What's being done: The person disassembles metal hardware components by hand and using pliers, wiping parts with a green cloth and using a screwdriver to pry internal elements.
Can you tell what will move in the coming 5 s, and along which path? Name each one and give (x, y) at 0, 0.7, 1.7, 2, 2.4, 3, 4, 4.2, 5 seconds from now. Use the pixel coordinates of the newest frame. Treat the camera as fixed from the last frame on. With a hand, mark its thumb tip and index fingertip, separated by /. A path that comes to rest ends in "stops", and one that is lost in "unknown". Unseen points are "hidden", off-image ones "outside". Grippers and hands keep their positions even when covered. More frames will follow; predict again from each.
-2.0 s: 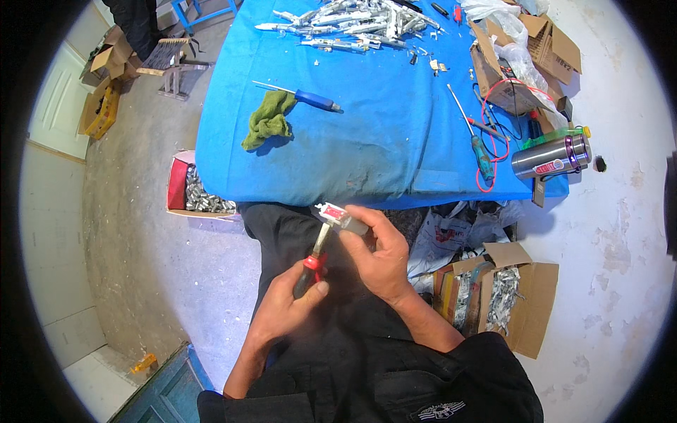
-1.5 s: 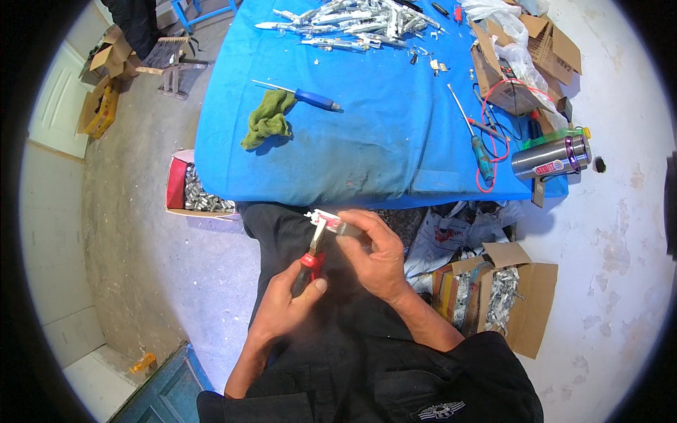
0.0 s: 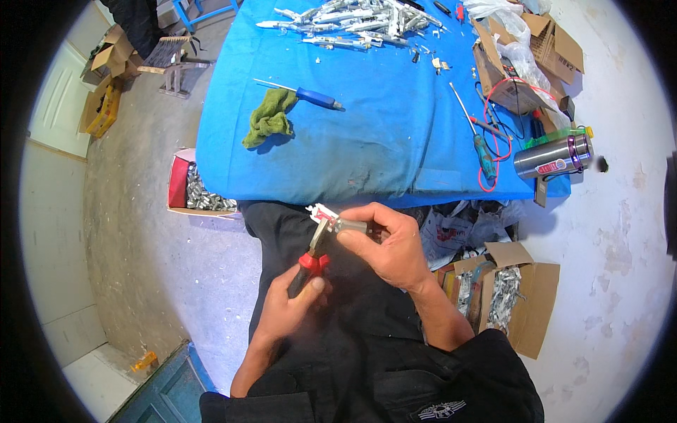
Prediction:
red and black pliers: (312, 262) (312, 265) (299, 256) (312, 278) (298, 248) (303, 257) (305, 254) (306, 254) (327, 256)
white plastic frame with red insert: (323, 216) (321, 218) (310, 214) (324, 225) (311, 208) (320, 216) (318, 213) (318, 216) (336, 212)
small silver metal motor: (352, 226) (350, 227) (342, 228) (342, 236) (340, 223) (351, 225) (340, 225) (341, 224) (364, 220)
left hand: (319, 281)/(322, 271) (321, 286)/(323, 274) (300, 270)/(296, 252) (321, 295)/(328, 291) (296, 263)/(293, 249) (300, 269)/(301, 258) (308, 269)/(305, 256) (311, 273)/(307, 256) (332, 278)/(335, 260)
right hand: (341, 238)/(341, 220) (343, 237)/(340, 224) (332, 237)/(338, 225) (340, 243)/(333, 230) (328, 230)/(336, 222) (343, 237)/(347, 229) (344, 231)/(341, 224) (341, 228)/(338, 223) (354, 233)/(355, 216)

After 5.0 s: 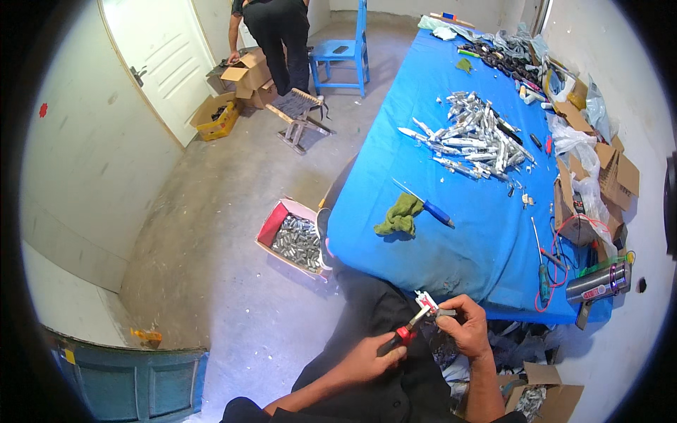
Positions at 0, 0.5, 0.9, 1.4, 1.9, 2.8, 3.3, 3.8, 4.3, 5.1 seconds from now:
red and black pliers: (404, 334) (397, 324) (412, 345) (334, 288) (402, 325) (406, 334) (400, 327) stops
white plastic frame with red insert: (426, 302) (419, 298) (439, 309) (337, 252) (431, 303) (484, 347) (503, 361) (519, 371) (524, 415) hidden
small silver metal motor: (446, 313) (440, 310) (449, 320) (462, 312) (454, 310) (457, 311) (502, 351) (528, 374) (529, 420) (506, 307)
left hand: (402, 351)/(408, 339) (389, 337)/(391, 322) (410, 362)/(421, 360) (344, 305)/(344, 291) (396, 339)/(394, 321) (393, 351)/(401, 332) (391, 340)/(396, 326) (391, 335)/(392, 324) (391, 331)/(387, 322) (393, 338)/(393, 327)
right hand: (437, 321)/(440, 309) (430, 315)/(435, 311) (446, 323)/(444, 312) (454, 313)/(458, 313) (457, 311)/(451, 305) (460, 304)/(451, 298) (514, 355)/(509, 353) (534, 373)/(527, 371) (536, 418)/(533, 413) (510, 314)/(506, 300)

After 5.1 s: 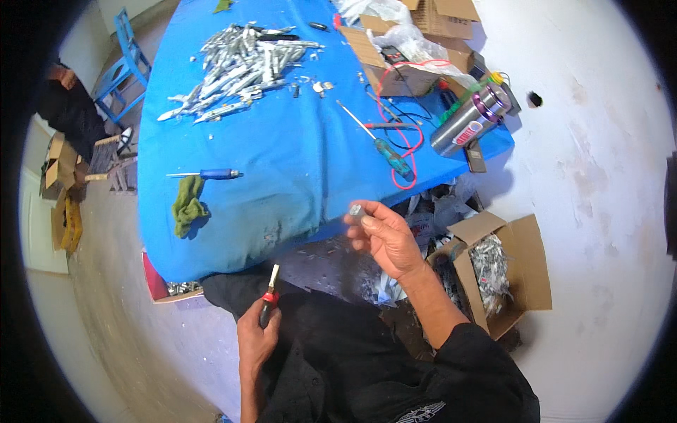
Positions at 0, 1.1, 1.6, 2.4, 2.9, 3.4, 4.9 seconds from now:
red and black pliers: (270, 298) (265, 291) (188, 262) (166, 252) (169, 232) stops
small silver metal motor: (357, 213) (289, 215) (310, 204) (307, 199) (291, 206) (296, 190) (274, 212)
left hand: (277, 313)/(271, 301) (276, 306)/(268, 292) (197, 277)/(190, 270) (178, 262)/(160, 261) (176, 242)/(158, 236) (206, 216)/(199, 207) (267, 213)/(267, 213)
right hand: (365, 218)/(353, 205) (294, 217)/(288, 208) (317, 203)/(311, 198) (312, 195)/(302, 192) (293, 208)/(287, 202) (293, 197)/(294, 187) (278, 214)/(274, 201)

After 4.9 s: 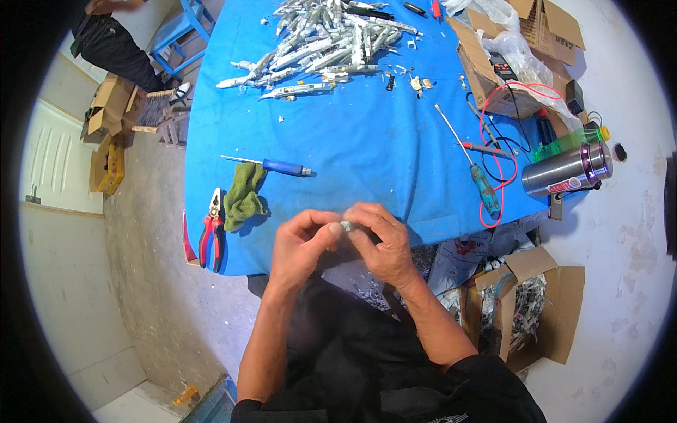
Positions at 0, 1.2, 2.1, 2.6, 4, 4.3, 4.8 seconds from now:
small silver metal motor: (346, 226) (341, 228) (320, 228) (218, 259) (279, 319) hidden hidden
left hand: (337, 226)/(337, 223) (334, 226)/(333, 228) (311, 228)/(318, 219) (205, 266)/(214, 254) (278, 316)/(282, 321) (239, 285)/(240, 284) (291, 308)/(294, 307)
right hand: (350, 229)/(349, 216) (347, 235)/(345, 222) (344, 241)/(344, 209) (353, 228)/(350, 212) (366, 211)/(365, 201) (372, 210)/(370, 198) (376, 212)/(375, 200)

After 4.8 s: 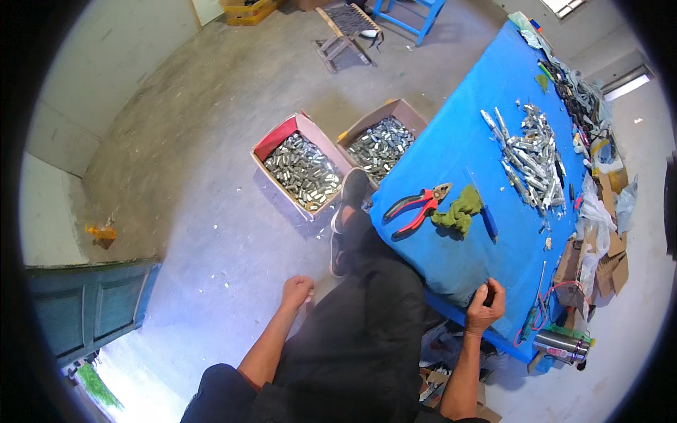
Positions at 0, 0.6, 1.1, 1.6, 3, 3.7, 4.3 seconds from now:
long white and metal component: (515, 180) (515, 180) (515, 180) (515, 180) (491, 196) (470, 200) (493, 232)
green cloth: (458, 211) (458, 211) (458, 211) (458, 211) (458, 211) (458, 211) (479, 193)
left hand: (312, 282)/(313, 283) (317, 224)/(315, 222) (443, 238)/(452, 216) (441, 222)/(447, 210) (439, 223)/(448, 215) (442, 217)/(447, 211) (463, 193)/(463, 190)
right hand: (484, 286)/(488, 280) (473, 284)/(481, 279) (470, 284)/(477, 278) (469, 281)/(474, 276) (493, 211)/(496, 208) (465, 209)/(471, 214) (489, 244)/(491, 246)

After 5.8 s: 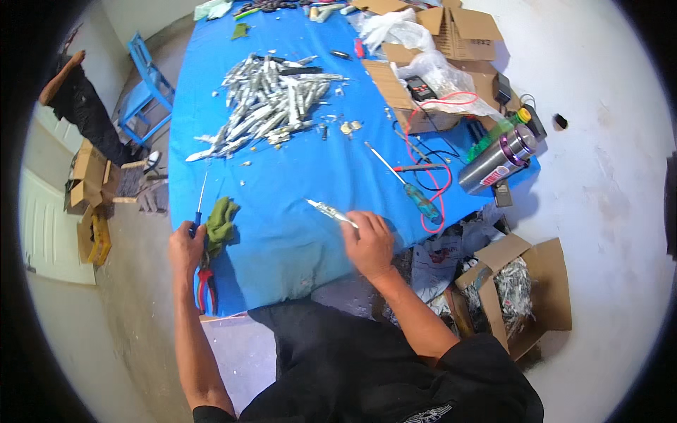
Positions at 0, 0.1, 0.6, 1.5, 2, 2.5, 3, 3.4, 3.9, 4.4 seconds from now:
long white and metal component: (334, 215) (335, 214) (336, 214) (338, 213) (338, 213) (303, 239) (290, 264) (268, 257) (261, 254) (287, 263)
green-handled screwdriver: (410, 190) (410, 190) (410, 190) (403, 189) (376, 200) stops
green cloth: (220, 224) (220, 224) (220, 224) (220, 224) (227, 213) (255, 251) (272, 247) (283, 253) (277, 253) (256, 248)
left hand: (202, 225)/(194, 226) (204, 222)/(198, 223) (209, 275)/(204, 270) (236, 306)/(233, 303) (226, 230)/(220, 218) (257, 271)/(250, 265) (276, 265)/(271, 254) (295, 273)/(290, 263) (289, 267)/(284, 261) (264, 258)/(257, 252)
right hand: (347, 222)/(352, 215) (347, 226)/(350, 218) (346, 228)/(354, 214) (407, 206)/(414, 194) (370, 227)/(374, 209) (321, 245)/(319, 239) (306, 269)/(300, 262) stops

